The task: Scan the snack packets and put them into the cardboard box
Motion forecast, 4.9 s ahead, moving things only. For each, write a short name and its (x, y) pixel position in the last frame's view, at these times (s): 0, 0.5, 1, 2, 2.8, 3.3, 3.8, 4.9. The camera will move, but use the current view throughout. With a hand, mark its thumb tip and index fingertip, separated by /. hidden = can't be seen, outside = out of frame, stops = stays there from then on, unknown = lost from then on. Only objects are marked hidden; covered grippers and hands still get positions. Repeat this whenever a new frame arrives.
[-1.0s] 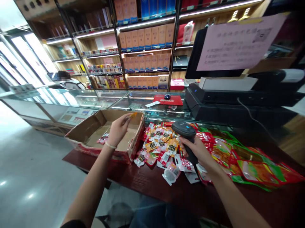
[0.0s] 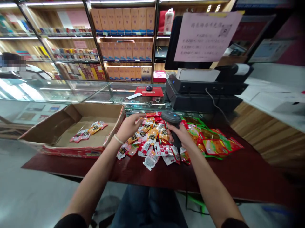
black barcode scanner: (173, 123) (177, 125) (175, 126) (165, 131) (140, 124) (156, 123) (168, 126) (163, 130)
small pink and white snack packet: hidden hidden (142, 126) (137, 122) (83, 134) stops
small pink snack packet: hidden hidden hidden hidden hidden hidden (134, 120) (139, 125)
left hand: (143, 120)/(147, 115) (154, 144)/(159, 131) (147, 126)/(148, 123) (143, 121)/(142, 120) (82, 126)/(82, 114) (102, 116)/(107, 110) (139, 126)/(143, 117) (141, 124)/(141, 121)
right hand: (167, 125)/(169, 130) (172, 127)/(174, 134) (170, 128)/(170, 132) (161, 134)/(163, 139) (134, 130)/(139, 135) (150, 127)/(152, 130) (163, 129)/(164, 134) (158, 133)/(160, 138)

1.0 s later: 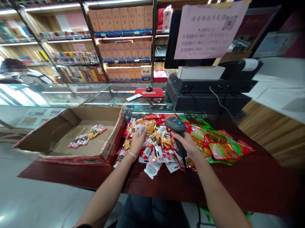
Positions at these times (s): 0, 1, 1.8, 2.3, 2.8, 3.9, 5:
black barcode scanner: (177, 130) (167, 136) (139, 130) (156, 128) (169, 131) (165, 134) (147, 130)
small pink and white snack packet: (142, 130) (136, 125) (80, 140) stops
small pink snack packet: hidden hidden hidden hidden (134, 124) (139, 128) (84, 115)
left hand: (147, 130)/(149, 127) (143, 125)/(141, 123) (78, 133)/(78, 120) (97, 122)/(102, 115) (139, 130)/(143, 121) (141, 128)/(141, 125) (81, 120)/(85, 111)
right hand: (172, 133)/(172, 137) (162, 139)/(165, 145) (132, 137)/(138, 142) (150, 133)/(153, 136) (165, 134)/(165, 139) (160, 139)/(162, 143) (141, 136)/(144, 139)

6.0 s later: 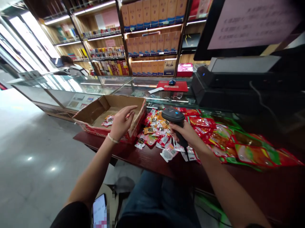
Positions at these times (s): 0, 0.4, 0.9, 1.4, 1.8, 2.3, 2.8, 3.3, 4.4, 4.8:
black barcode scanner: (175, 120) (189, 128) (186, 131) (186, 131) (181, 134) (187, 128) (166, 122) (177, 120) (234, 120) (211, 122)
clear and white snack pouch: (169, 152) (169, 152) (169, 152) (160, 126) (160, 127) (160, 122) (110, 118) stops
long red snack packet: hidden hidden hidden hidden hidden hidden hidden hidden (196, 117) (173, 114)
left hand: (134, 113)/(138, 107) (167, 139)/(169, 135) (170, 154)/(170, 148) (163, 124)/(162, 123) (163, 125)/(163, 122) (163, 120)/(162, 116) (114, 109)/(112, 103) (118, 107)/(120, 104) (196, 123)/(203, 119) (174, 118)/(174, 117)
right hand: (170, 124)/(171, 128) (184, 132)/(185, 138) (181, 136)/(181, 138) (181, 135)/(182, 138) (177, 138)/(178, 137) (180, 131)/(183, 140) (160, 126)/(163, 132) (171, 123)/(173, 129) (229, 120)/(223, 126) (205, 124)/(202, 131)

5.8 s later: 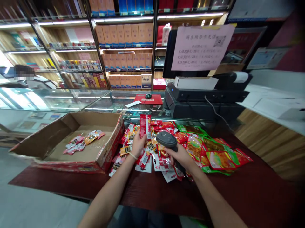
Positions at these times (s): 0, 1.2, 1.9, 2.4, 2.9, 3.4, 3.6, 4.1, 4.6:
black barcode scanner: (169, 144) (168, 134) (190, 133) (182, 136) (165, 145) (167, 145) (169, 142) (154, 140) (144, 143)
long red snack packet: (145, 127) hidden (94, 134) stops
orange snack packet: hidden hidden (163, 145) (146, 130) (142, 129) (143, 129) (143, 128) (99, 120) (89, 151)
left hand: (147, 134)/(146, 130) (104, 123)/(108, 119) (167, 151)/(167, 140) (145, 130)/(146, 131) (133, 128)/(138, 128) (133, 128)/(139, 127) (140, 126)/(142, 127) (92, 123)/(96, 116) (90, 136)/(94, 130)
right hand: (163, 148)/(166, 152) (163, 138)/(165, 143) (186, 135)/(185, 141) (176, 138)/(177, 145) (161, 151)/(162, 150) (162, 149)/(164, 152) (165, 146)/(166, 152) (148, 146)/(148, 151) (137, 147)/(139, 152)

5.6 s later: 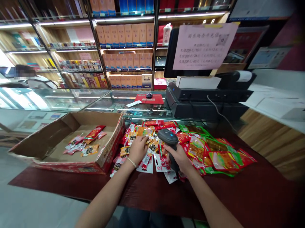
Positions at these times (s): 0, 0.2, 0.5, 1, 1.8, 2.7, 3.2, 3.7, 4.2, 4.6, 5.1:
black barcode scanner: (169, 141) (168, 143) (162, 145) (160, 148) (162, 141) (170, 138) (175, 139) (167, 142) (163, 145) (169, 139) (139, 137)
orange snack packet: (148, 138) (142, 134) (141, 132) (144, 133) (108, 122) (99, 144) stops
orange snack packet: hidden hidden hidden hidden hidden hidden (156, 147) (141, 136) (141, 134) (140, 126) (83, 147)
left hand: (146, 145)/(151, 138) (144, 139)/(143, 132) (142, 136)/(140, 129) (145, 140)/(141, 130) (100, 131)/(104, 123) (150, 146)/(154, 139) (154, 154)/(160, 143) (143, 135)/(142, 130) (142, 135)/(141, 129) (138, 130)/(138, 124) (78, 135)/(77, 124)
right hand: (164, 144)/(164, 149) (162, 146)/(162, 150) (158, 150)/(160, 155) (155, 155)/(158, 159) (155, 146)/(157, 152) (165, 142)/(166, 148) (170, 141)/(171, 148) (163, 146)/(163, 146) (160, 151)/(162, 154) (164, 143)/(163, 148) (134, 145)/(138, 150)

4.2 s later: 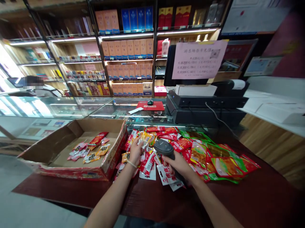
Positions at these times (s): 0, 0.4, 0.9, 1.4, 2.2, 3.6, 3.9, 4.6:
black barcode scanner: (165, 151) (171, 145) (143, 143) (155, 139) (205, 138) (172, 147) (176, 141) (132, 137)
orange snack packet: (143, 141) (143, 132) (89, 153) (89, 153) (89, 153) (89, 153) (89, 153) hidden
red and white snack packet: hidden hidden hidden hidden (183, 143) (153, 138) (153, 133) (88, 149)
left hand: (145, 140)/(144, 136) (141, 136)/(141, 130) (85, 141)/(85, 131) (111, 141)/(116, 135) (185, 153)/(184, 143) (148, 141)/(150, 137) (146, 135)/(148, 131) (87, 138)/(91, 133)
right hand: (162, 156)/(165, 159) (166, 148)/(165, 154) (138, 150)/(141, 155) (150, 145)/(153, 147) (199, 139)/(198, 141) (169, 153)/(171, 152) (171, 146)/(176, 151) (127, 144)/(134, 148)

